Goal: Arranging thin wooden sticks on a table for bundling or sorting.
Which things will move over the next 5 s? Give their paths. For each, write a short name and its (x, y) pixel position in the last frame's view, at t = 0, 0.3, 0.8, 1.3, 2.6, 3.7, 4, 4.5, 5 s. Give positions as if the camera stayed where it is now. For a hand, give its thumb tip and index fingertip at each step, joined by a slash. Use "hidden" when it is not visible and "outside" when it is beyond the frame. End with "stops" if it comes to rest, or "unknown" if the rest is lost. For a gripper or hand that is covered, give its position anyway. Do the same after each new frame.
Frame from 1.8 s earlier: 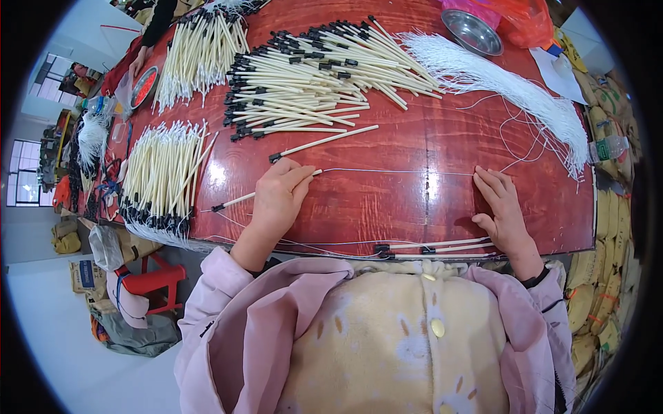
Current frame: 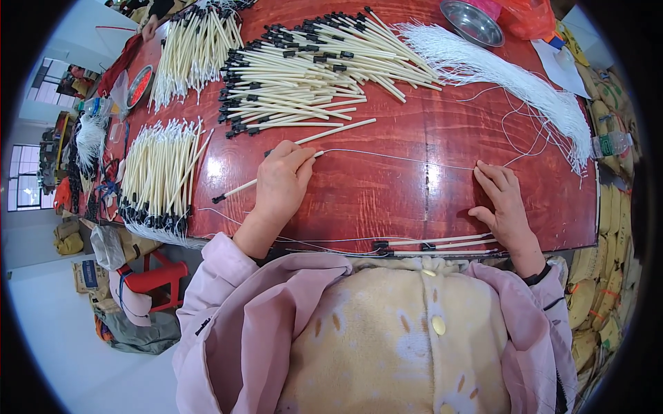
pale stick with black tip: (269, 177) (291, 160) (385, 154) (407, 189) (437, 235) stops
pale stick with black tip: (321, 135) (321, 135) (321, 135) (321, 135) (321, 135) (319, 137) (277, 167) (270, 208) (270, 204)
white string: (445, 166) (448, 168) (454, 161) (336, 182) (333, 240) stops
left hand: (310, 160)/(312, 151) (335, 156)/(339, 153) (414, 179)/(425, 152) (259, 165)/(253, 170) (334, 195)/(336, 188) (337, 133)/(335, 125) (293, 158)/(293, 152) (283, 202)/(283, 198) (284, 196)/(283, 193)
right hand: (467, 214)/(479, 170) (470, 213)/(478, 168) (458, 199)/(465, 150) (456, 191)/(459, 187) (456, 184)/(461, 140) (465, 210)/(471, 161) (465, 210)/(472, 160) (459, 212)/(472, 161) (455, 216)/(472, 164)

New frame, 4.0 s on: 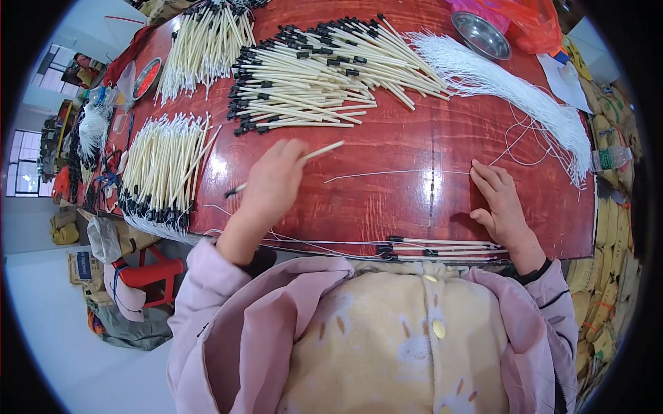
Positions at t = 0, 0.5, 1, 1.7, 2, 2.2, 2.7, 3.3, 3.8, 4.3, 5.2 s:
pale stick with black tip: (285, 167) (275, 207) (275, 203) (389, 173) (389, 172) (398, 187) (436, 233) stops
white string: (445, 171) (445, 171) (442, 171) (455, 178) (438, 181) (332, 186) (316, 235) hidden hidden hidden hidden
white string: hidden hidden hidden hidden hidden hidden hidden (510, 157) (511, 153) (509, 150) (439, 181)
left hand: (302, 158)/(303, 153) (289, 202)/(289, 198) (290, 196)/(289, 193) (430, 199)/(434, 190) (332, 176)/(324, 168) (302, 184)/(297, 181) (239, 195)/(232, 181) (500, 147)/(502, 142) (494, 159)/(493, 153) (496, 156)/(493, 149) (318, 175)/(312, 180)
right hand: (468, 218)/(475, 170) (461, 220)/(475, 171) (457, 224)/(475, 174) (449, 217)/(461, 164) (438, 190)/(442, 179) (448, 193)/(452, 190) (496, 208)/(503, 187) (499, 192)/(517, 164) (486, 193)/(507, 161) (478, 194)/(498, 154) (470, 203)/(479, 150)

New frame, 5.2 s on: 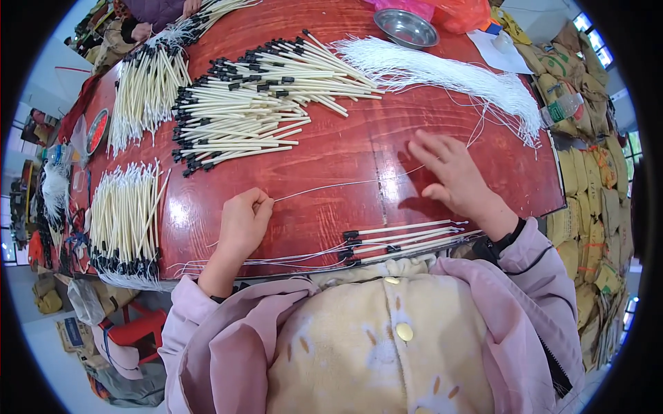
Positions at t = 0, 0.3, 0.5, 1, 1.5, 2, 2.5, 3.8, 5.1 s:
pale stick with black tip: hidden hidden hidden hidden (247, 157) (213, 226) (217, 227) (344, 188) hidden
white string: (388, 178) (392, 186) (394, 186) (392, 172) (389, 172) (389, 172) (389, 172) (438, 163) hidden
left hand: (269, 199)/(265, 205) (267, 197)/(265, 205) (266, 197)/(267, 205) (265, 197)/(261, 205) (268, 154)/(268, 145) (235, 213)/(233, 209) (239, 218)/(238, 213) (286, 184)/(272, 174) (464, 214)/(469, 209)
right hand: (423, 192)/(422, 138) (419, 225)/(409, 171) (426, 226)/(416, 171) (420, 221)/(423, 165) unknown

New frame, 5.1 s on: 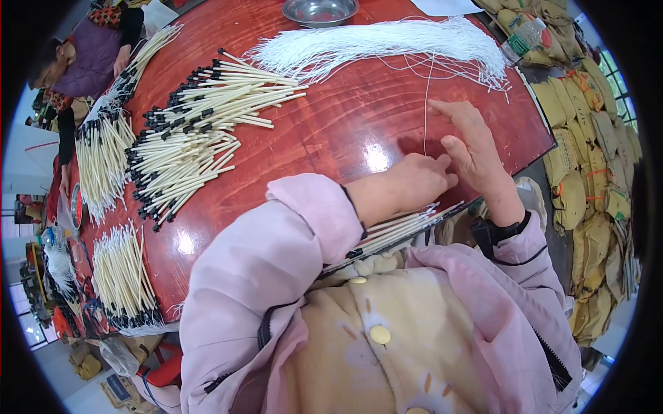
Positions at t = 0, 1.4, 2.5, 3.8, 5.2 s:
pale stick with black tip: hidden hidden (183, 198) (206, 240) (216, 234)
white string: (426, 124) (338, 166) (352, 158) (331, 152) (330, 155)
left hand: (434, 189)/(439, 181) (246, 212)/(244, 207) (201, 186)/(204, 180) (235, 219)/(238, 211) (248, 202)/(246, 190)
right hand: (440, 137)/(435, 106) (377, 189)/(367, 153) (387, 177)/(382, 147) (385, 178)/(376, 147) (389, 178)/(377, 151)

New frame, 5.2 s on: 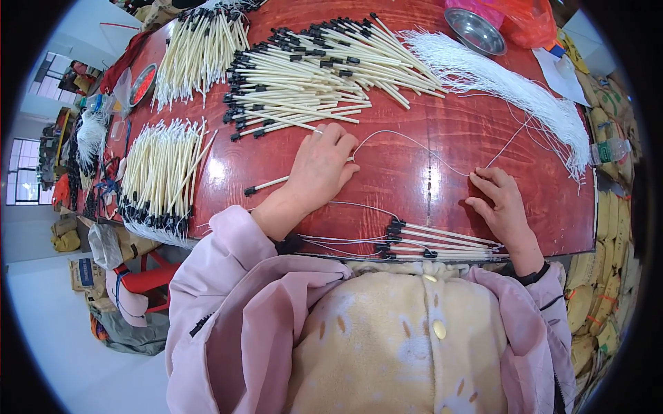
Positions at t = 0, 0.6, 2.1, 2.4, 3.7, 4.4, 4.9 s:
pale stick with black tip: (298, 174) (297, 174) (283, 195) (281, 195) (386, 177) (438, 228) (431, 196)
white string: (440, 158) (461, 175) (454, 179) (454, 179) (490, 155) (323, 202) (349, 233)
left hand: (346, 160)/(351, 148) (318, 154)/(315, 152) (314, 183)/(310, 179) (309, 182)/(306, 178) (328, 190)/(318, 184) (264, 208)/(258, 185) (440, 173)/(438, 161)

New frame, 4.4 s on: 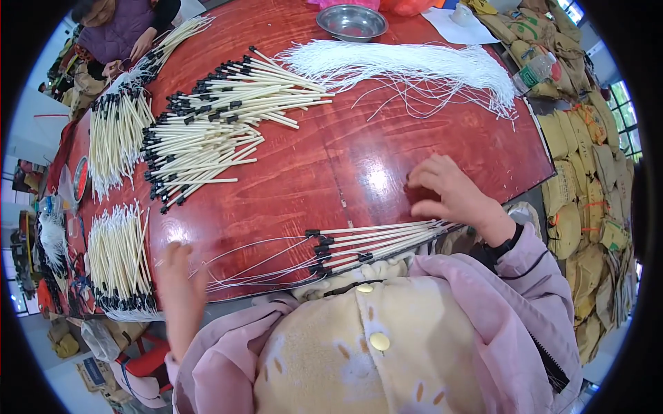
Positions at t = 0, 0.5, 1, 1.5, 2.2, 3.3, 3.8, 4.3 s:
pale stick with black tip: (371, 228) (351, 201) hidden hidden (361, 232) stops
white string: (254, 244) (287, 264) hidden hidden hidden hidden hidden hidden
white string: hidden (408, 117) (436, 138) (427, 150) (370, 169) (365, 169) stops
left hand: (205, 268)/(192, 250) (349, 176)/(344, 166) (402, 196)/(402, 188) (402, 173)/(399, 168) (259, 215)/(252, 217) (235, 231)/(235, 227) (241, 230)/(239, 226) (240, 225)/(238, 221)
right hand: (415, 207)/(414, 191) (418, 146)/(420, 122) (419, 183)/(415, 160) (423, 227)/(418, 179) (395, 205)/(398, 149) stops

